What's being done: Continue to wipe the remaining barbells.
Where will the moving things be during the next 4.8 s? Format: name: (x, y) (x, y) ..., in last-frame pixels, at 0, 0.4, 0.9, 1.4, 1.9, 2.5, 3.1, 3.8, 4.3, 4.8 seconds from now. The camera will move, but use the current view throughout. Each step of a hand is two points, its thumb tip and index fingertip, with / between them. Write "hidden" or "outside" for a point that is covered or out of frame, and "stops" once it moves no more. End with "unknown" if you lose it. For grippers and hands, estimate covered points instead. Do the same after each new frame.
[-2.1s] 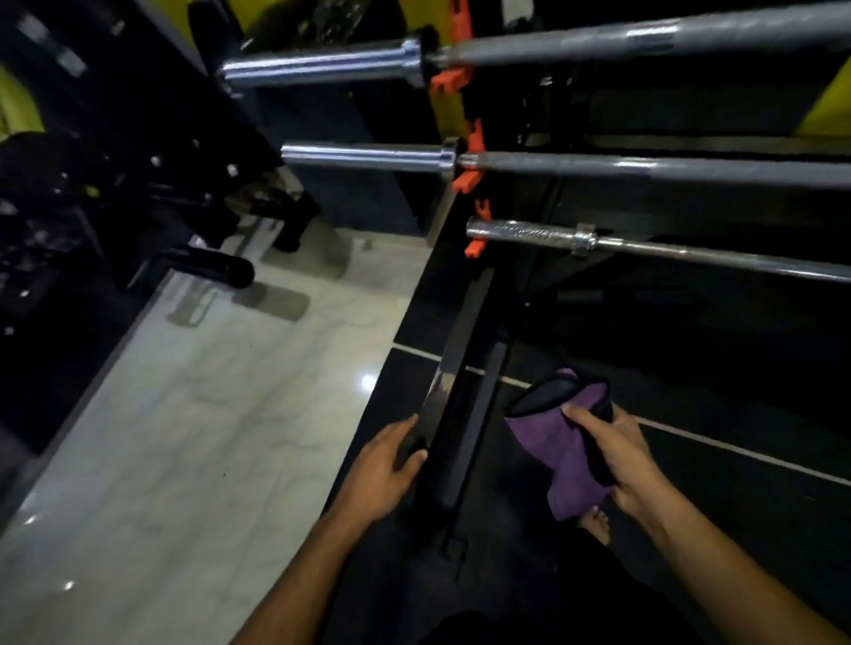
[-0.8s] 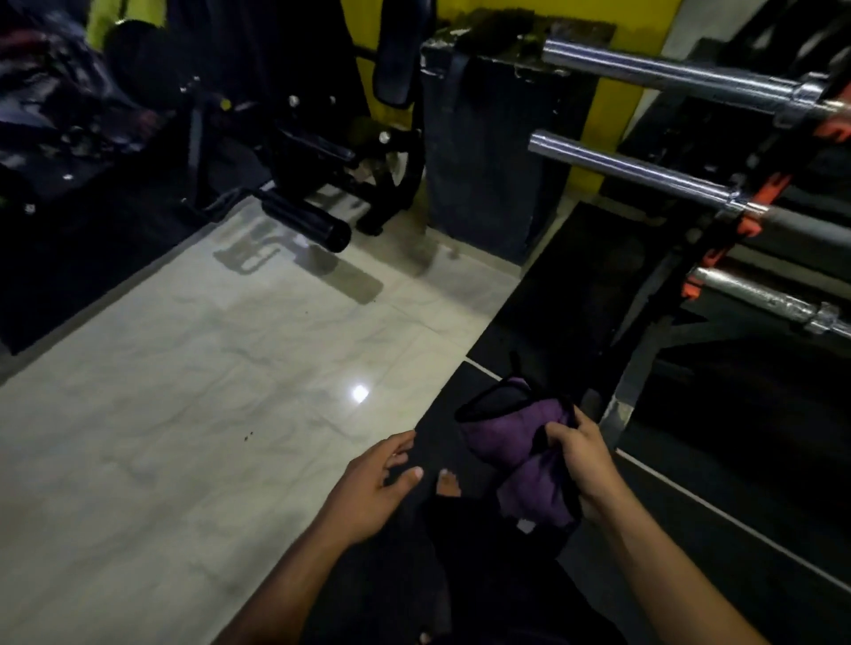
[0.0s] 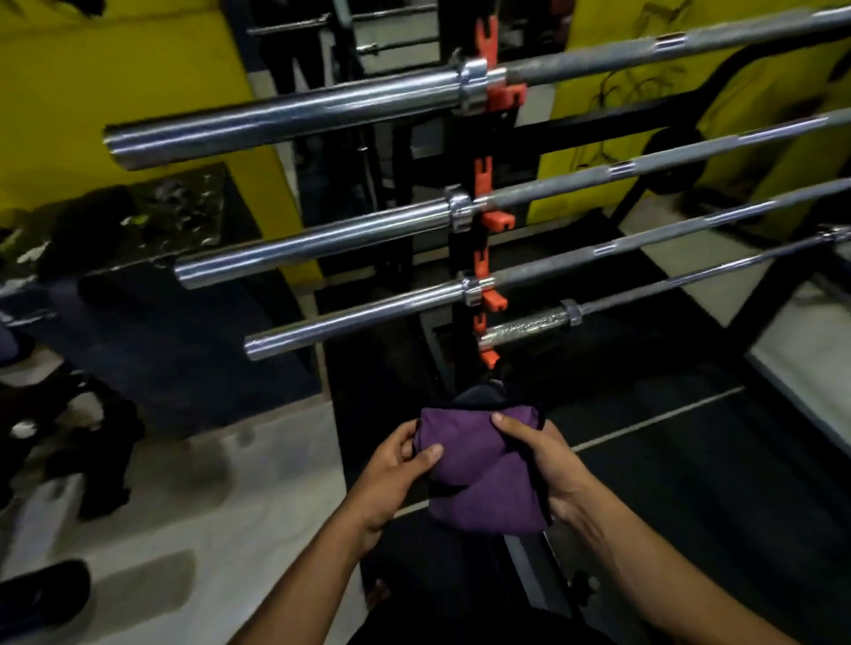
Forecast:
purple and black cleaning cloth: (483, 465) (496, 382) (615, 320) (653, 249) (669, 224) (650, 238) (619, 249) (584, 247) (569, 268) (562, 255)
left hand: (441, 446)/(439, 419) (493, 352)/(520, 330) (622, 195)/(649, 172) (618, 185)/(648, 159) (623, 183)/(653, 155) (624, 180)/(653, 151) (623, 181)/(650, 154) (551, 192)/(586, 172) (554, 193)/(589, 170) (507, 201)/(563, 179)
right hand: (489, 422)/(485, 411) (525, 360)/(552, 326) (627, 298)/(618, 307) (677, 248)/(661, 240) (704, 218)/(678, 221) (686, 225)/(667, 232) (645, 237)/(619, 244) (621, 238)/(596, 252) (599, 241)/(581, 258) (540, 260)/(553, 249)

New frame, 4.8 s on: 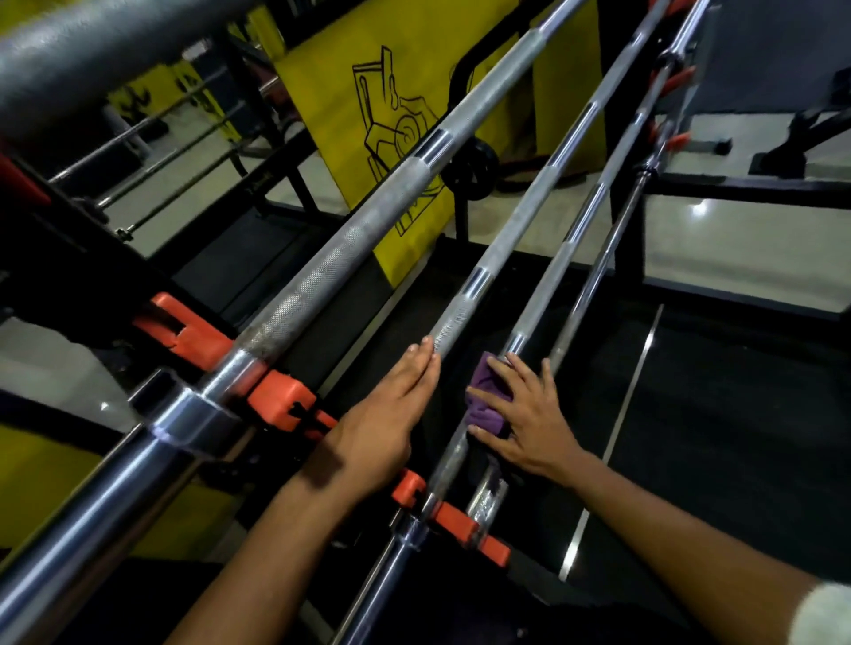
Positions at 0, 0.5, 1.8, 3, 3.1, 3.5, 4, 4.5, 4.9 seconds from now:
purple and black cleaning cloth: (489, 396) (474, 437) (469, 455) (468, 467) (468, 468) (430, 526) (418, 530) (416, 533) (410, 522)
right hand: (473, 426)/(472, 390) (455, 477)/(441, 445) (494, 408)/(454, 427) unknown

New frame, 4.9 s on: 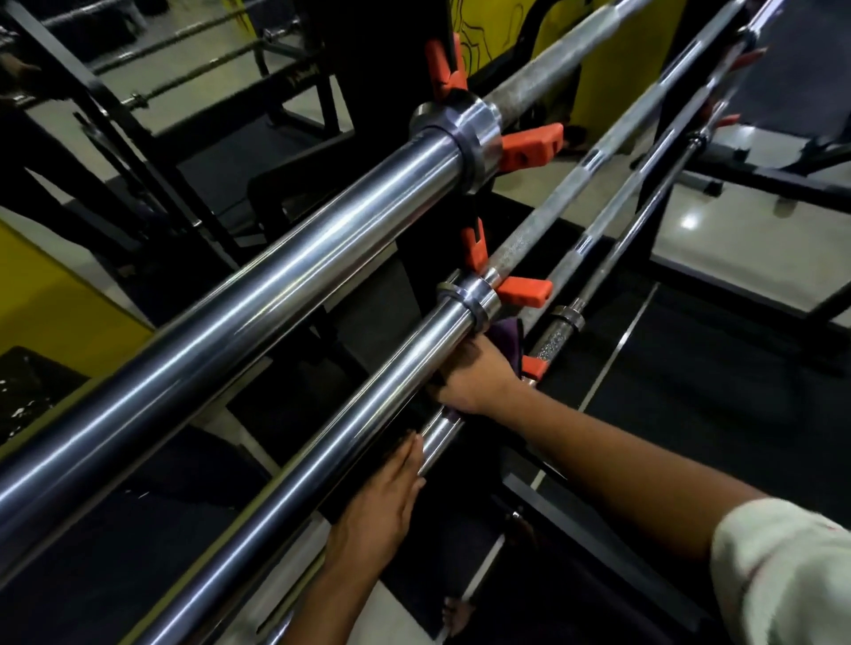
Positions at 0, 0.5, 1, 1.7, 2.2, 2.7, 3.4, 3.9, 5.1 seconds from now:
purple and black cleaning cloth: (500, 348) (519, 432) (493, 407) (471, 405) (446, 426) (461, 429) (474, 424) (462, 413) (443, 439)
left hand: (421, 478)/(418, 433) (423, 482)/(422, 433) (422, 480)/(422, 431) (409, 510)/(409, 458) (401, 512)/(403, 462) (401, 512)/(404, 461) (405, 510)/(406, 459) (403, 509)/(402, 461) (317, 527)/(309, 448)
right hand: (423, 375)/(434, 353) (535, 404)/(524, 403) (519, 374)/(495, 381) (431, 426)/(445, 389) (415, 460)/(421, 417) (440, 469)/(438, 421) (510, 383)/(478, 379) (473, 368)/(459, 387) (413, 479)/(425, 418)

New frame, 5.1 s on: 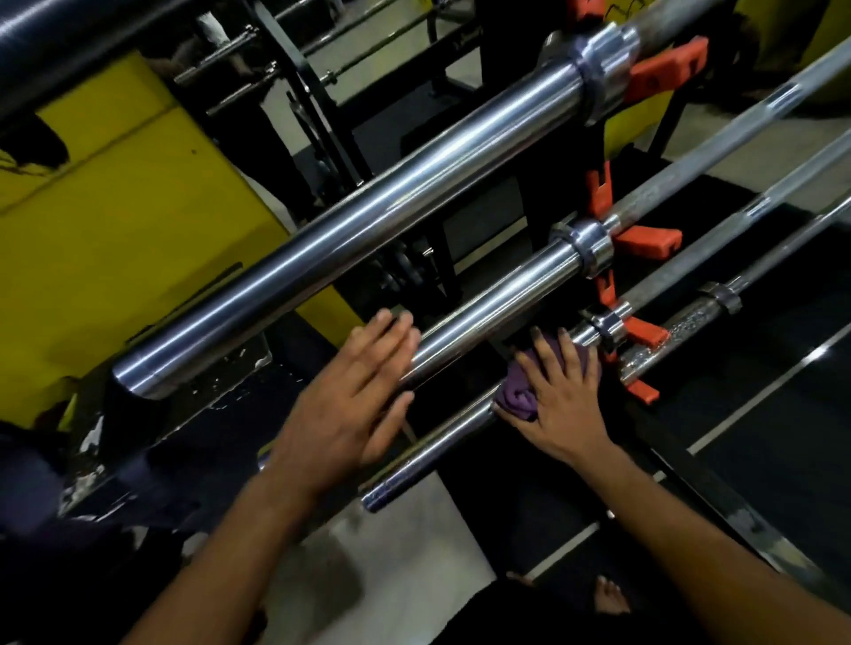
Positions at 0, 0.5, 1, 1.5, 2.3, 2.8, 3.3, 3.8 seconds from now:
purple and black cleaning cloth: (535, 378) (471, 434) (454, 443) (468, 456) (480, 441) (463, 450) (447, 467) (359, 526)
left hand: (409, 394)/(411, 333) (404, 395)/(424, 349) (403, 394)/(427, 347) (400, 393)/(423, 342) (399, 395)/(423, 343) (398, 395)/(420, 340) (389, 391)/(415, 343) (392, 388)/(419, 345)
right hand: (498, 404)/(521, 357) (409, 470)/(434, 420) (416, 465)/(432, 423) (448, 465)/(487, 429) (514, 409)/(480, 413) (505, 413)/(469, 412) (484, 433)/(453, 433) (408, 490)/(388, 492)

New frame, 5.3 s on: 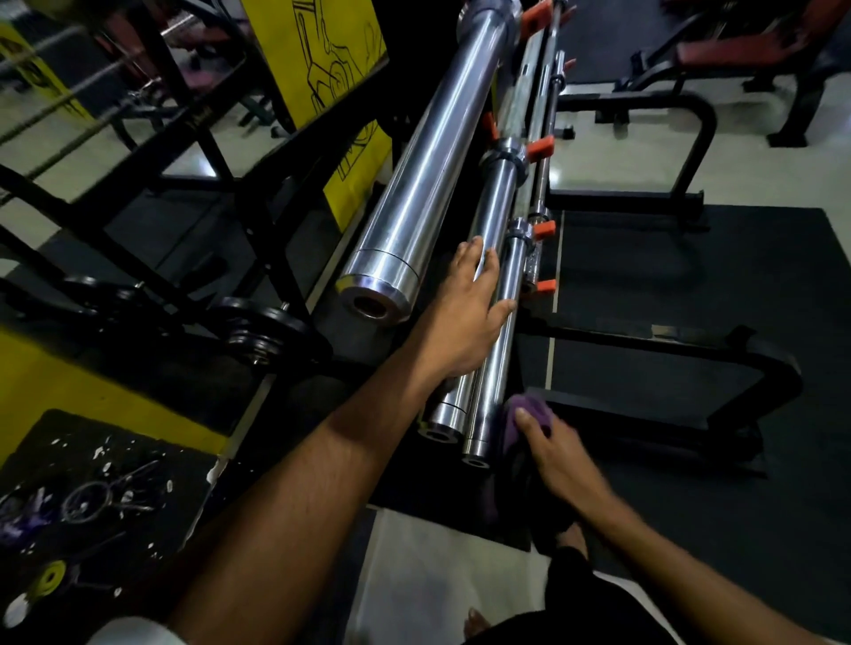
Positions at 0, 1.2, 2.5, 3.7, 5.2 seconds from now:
purple and black cleaning cloth: (521, 452) (496, 391) (782, 482) outside outside
left hand: (509, 298)/(486, 247) (491, 287)/(487, 246) (674, 427)/(683, 381) outside outside
right hand: (515, 408)/(508, 401) (454, 477)/(460, 442) (819, 506)/(813, 493) outside outside

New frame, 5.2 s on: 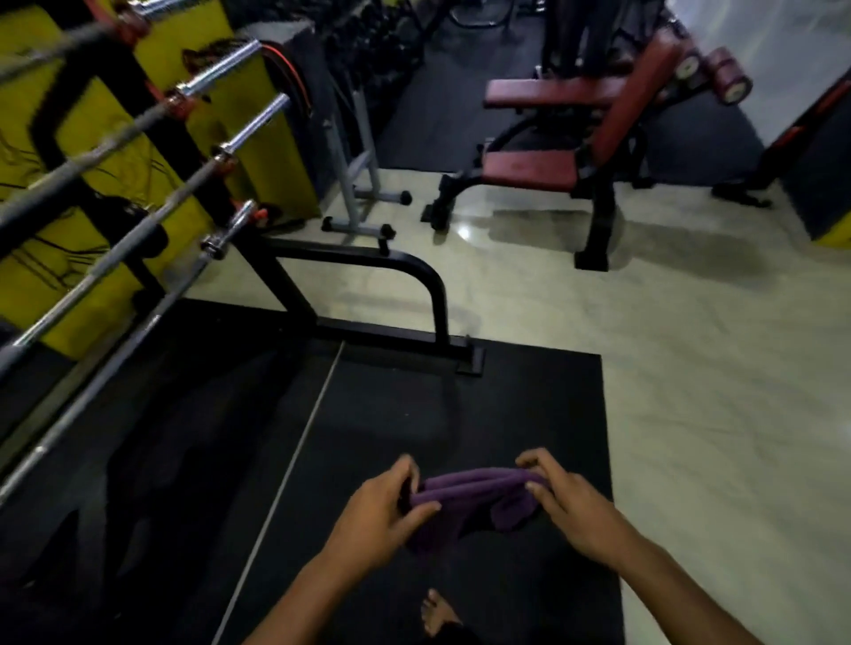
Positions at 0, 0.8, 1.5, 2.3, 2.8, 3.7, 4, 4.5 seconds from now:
purple and black cleaning cloth: (473, 503) (377, 261) (305, 214) (253, 198) (238, 209) (223, 237) (242, 205) (217, 228)
left hand: (437, 505)/(413, 495) (351, 236)/(340, 219) (220, 229)/(215, 224) (165, 228)/(169, 208) (168, 226)/(169, 208) (163, 227)/(169, 206) (158, 221)/(169, 206) (159, 218)/(169, 207)
right hand: (526, 483)/(518, 469) (366, 270)/(361, 272) (296, 186)/(297, 203) (245, 189)/(249, 192) (239, 220)/(234, 213) (239, 239)/(222, 231) (247, 209)/(240, 201) (230, 233)/(218, 228)

